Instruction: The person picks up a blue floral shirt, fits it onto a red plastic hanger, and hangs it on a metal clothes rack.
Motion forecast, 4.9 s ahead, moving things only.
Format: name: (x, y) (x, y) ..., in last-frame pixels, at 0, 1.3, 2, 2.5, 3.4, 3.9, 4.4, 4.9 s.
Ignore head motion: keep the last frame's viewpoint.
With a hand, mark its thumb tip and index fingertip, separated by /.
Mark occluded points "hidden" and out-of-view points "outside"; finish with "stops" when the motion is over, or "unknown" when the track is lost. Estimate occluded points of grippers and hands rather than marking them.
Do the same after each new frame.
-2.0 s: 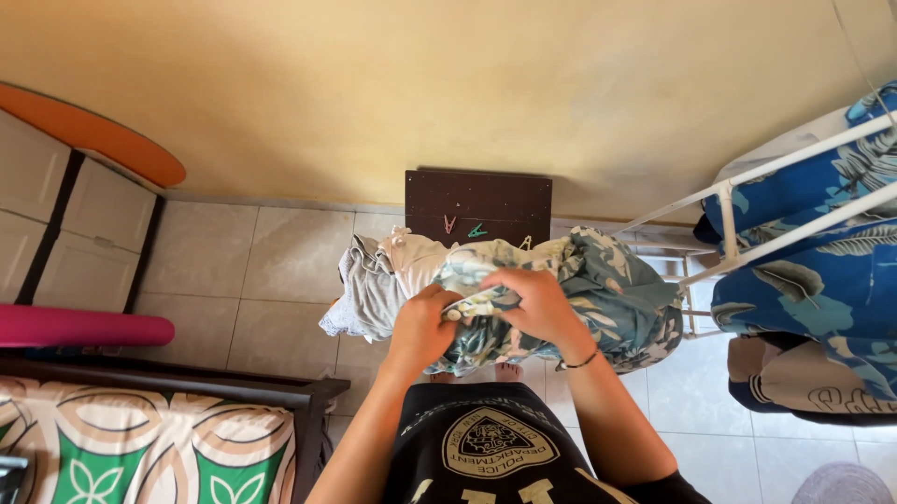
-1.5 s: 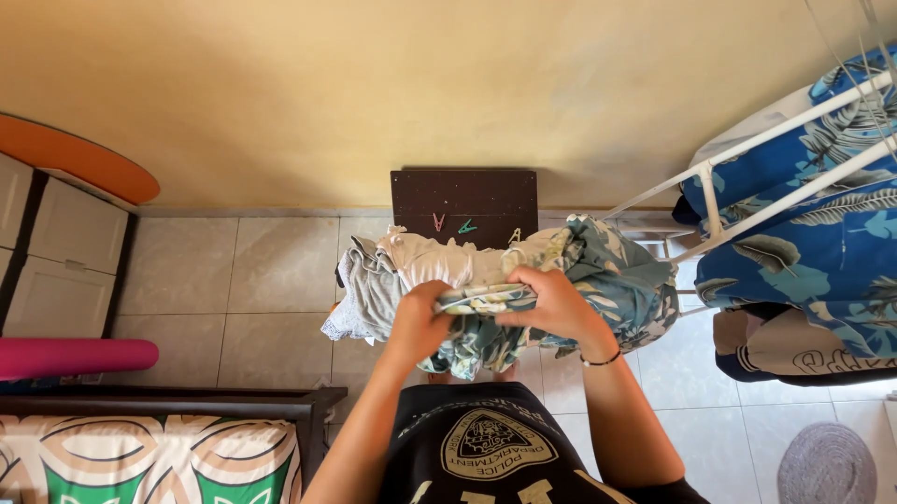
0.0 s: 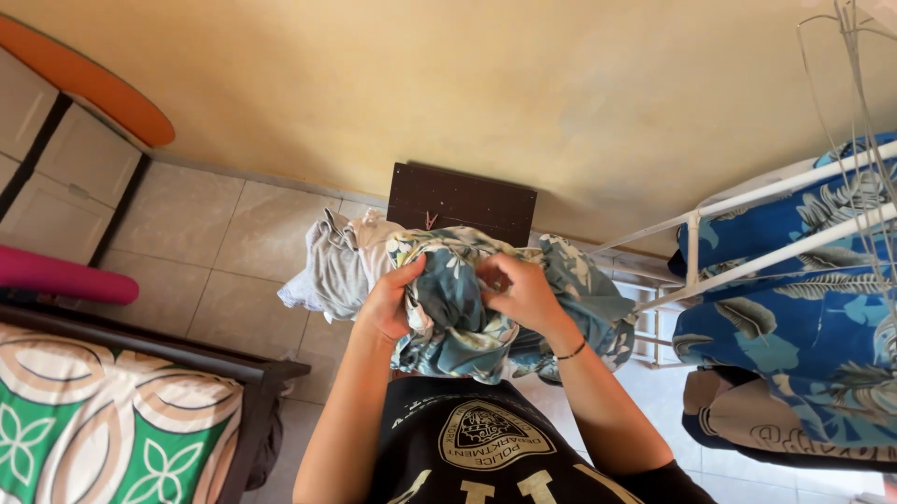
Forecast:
teal floral button-up shirt: (498, 308) (485, 304) (473, 305) (467, 308) (550, 332) (561, 321) (562, 327) (591, 363)
left hand: (427, 256)/(446, 270) (400, 252)/(411, 250) (416, 272)/(436, 252) (376, 294)/(393, 278) (498, 385)/(498, 322) (528, 411)/(540, 403) (514, 307)/(560, 288) (540, 286)/(549, 275)
right hand: (471, 297)/(476, 276) (487, 246)/(491, 242) (467, 256)/(454, 259) (549, 261)/(537, 257) (693, 369)/(686, 360) (541, 352)/(554, 307) (544, 368)/(531, 350) (689, 454)/(689, 459)

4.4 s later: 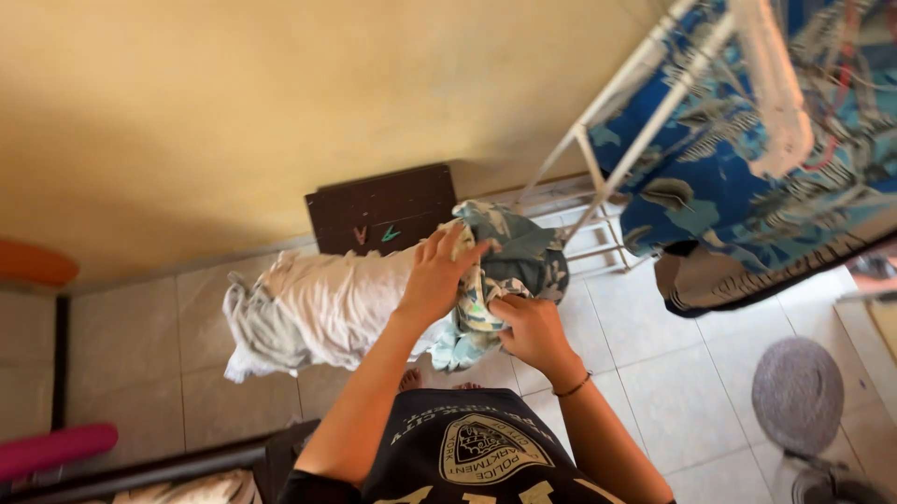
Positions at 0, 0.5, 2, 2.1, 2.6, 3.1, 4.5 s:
teal floral button-up shirt: (502, 277) (537, 298) (431, 296) (428, 290) (404, 293) (412, 288) (401, 297)
left hand: (452, 280)/(482, 245) (469, 250)/(473, 236) (374, 278)/(352, 265) (368, 301)/(347, 282) (300, 303)/(289, 292) (362, 269)/(358, 271) (443, 316)/(422, 324)
right hand: (504, 321)/(485, 311) (643, 338)/(644, 342) (494, 235)/(500, 223) (500, 239)/(508, 229) (523, 230)/(522, 224) (563, 197)/(559, 200) (512, 308)/(507, 306)

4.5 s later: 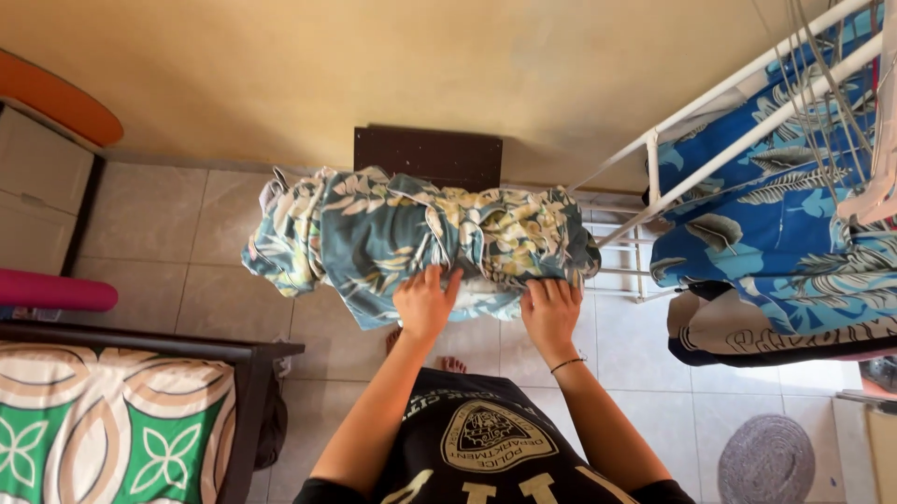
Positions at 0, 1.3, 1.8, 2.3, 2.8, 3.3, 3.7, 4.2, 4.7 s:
left hand: (463, 275)/(440, 277) (430, 276)/(425, 277) (443, 288)/(435, 281) (448, 285)/(450, 276) (448, 273)/(448, 273) (393, 233)/(389, 216) (367, 210)/(372, 221) (438, 217)/(434, 213) (437, 248)/(433, 248)
right hand: (530, 289)/(527, 286) (444, 281)/(446, 274) (449, 282)/(449, 272) (456, 277)/(456, 269) (450, 264)/(451, 265) (498, 241)/(510, 228) (525, 235)/(523, 229) (485, 202)/(485, 204) (457, 228)/(450, 224)

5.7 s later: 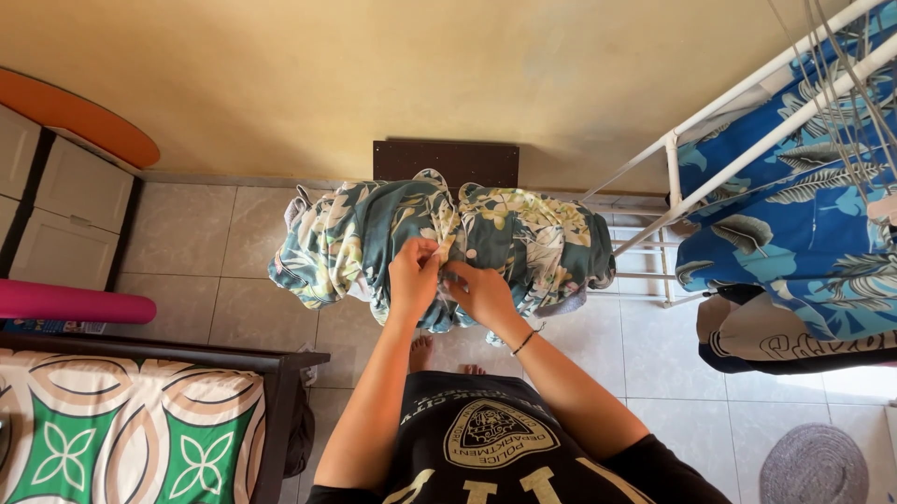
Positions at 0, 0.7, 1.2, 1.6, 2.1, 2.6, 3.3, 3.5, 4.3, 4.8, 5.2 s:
left hand: (432, 256)/(436, 246) (440, 278)/(449, 266) (446, 312)/(448, 311) (470, 266)/(460, 259) (457, 261)/(459, 259) (454, 266)/(454, 263) (460, 266)/(463, 264) (463, 265)/(462, 264) (385, 244)/(388, 249) (424, 193)/(405, 177) (446, 241)/(436, 237)
right hand: (449, 283)/(444, 273) (450, 231)/(454, 204) (466, 221)/(452, 211) (476, 258)/(475, 248) (463, 260)/(466, 255) (465, 263)/(464, 255) (460, 255)/(466, 253) (468, 257)/(471, 255) (524, 235)/(530, 236) (493, 200)/(503, 171) (492, 212)/(491, 215)

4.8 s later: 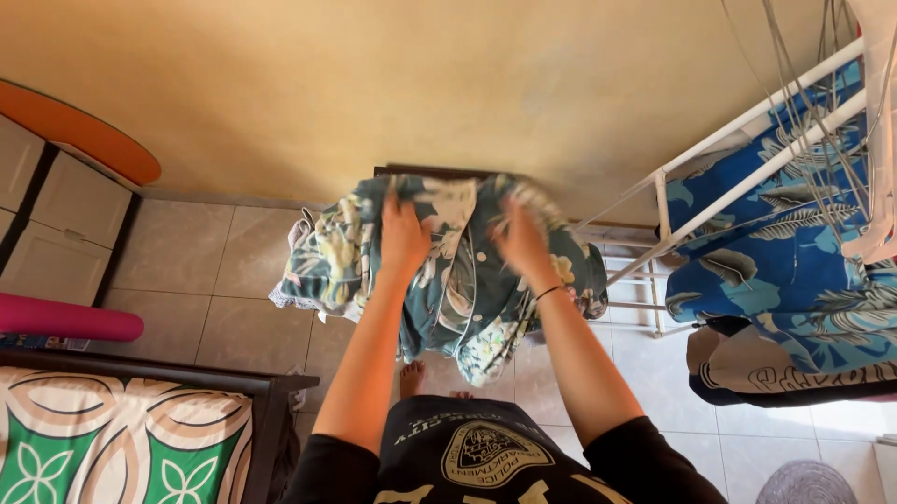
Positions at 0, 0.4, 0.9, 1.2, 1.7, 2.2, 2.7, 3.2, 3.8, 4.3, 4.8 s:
left hand: (427, 221)/(409, 205) (446, 269)/(437, 264) (434, 274)/(435, 273) (424, 292)/(424, 290) (405, 326)/(412, 326) (442, 345)/(450, 337) (471, 306)/(466, 307) (464, 283)/(457, 286) stops
right hand: (492, 230)/(503, 203) (492, 242)/(491, 244) (440, 258)/(444, 252) (438, 252)/(442, 235) (431, 247)/(441, 233) (453, 244)/(461, 230) (484, 248)/(489, 240) (469, 278)/(478, 276) (468, 293)/(466, 293) (474, 283)/(468, 283) (470, 282)/(465, 285)

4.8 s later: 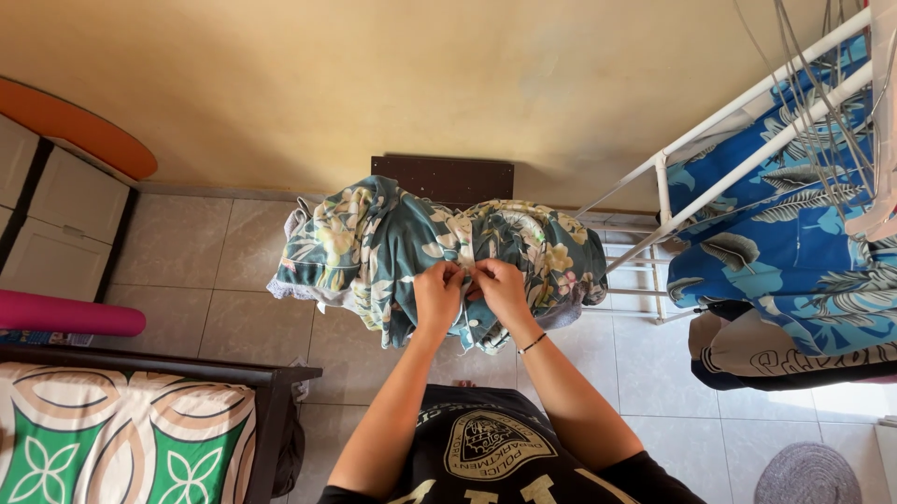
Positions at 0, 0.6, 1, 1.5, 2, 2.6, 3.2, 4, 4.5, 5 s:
teal floral button-up shirt: (446, 259) (445, 258) (443, 259) (442, 258) (440, 257) (442, 257) (443, 258) (439, 260) (460, 286) (443, 268)
left hand: (462, 272)/(461, 274) (459, 267)/(460, 267) (464, 278)/(459, 265) (450, 300)/(445, 299) (449, 310)/(447, 310) (452, 312)/(453, 308) (458, 307)/(454, 311) (379, 287)/(359, 274) (336, 379)/(339, 372) (374, 262)/(352, 237)
right hand: (468, 269)/(463, 272) (474, 267)/(473, 272) (466, 241)/(465, 237) (459, 298)/(455, 295) (466, 303)/(462, 306) (455, 308)/(456, 302) (455, 305)/(459, 303) (537, 277)/(548, 259) (633, 341)/(616, 316) (538, 259)/(553, 245)

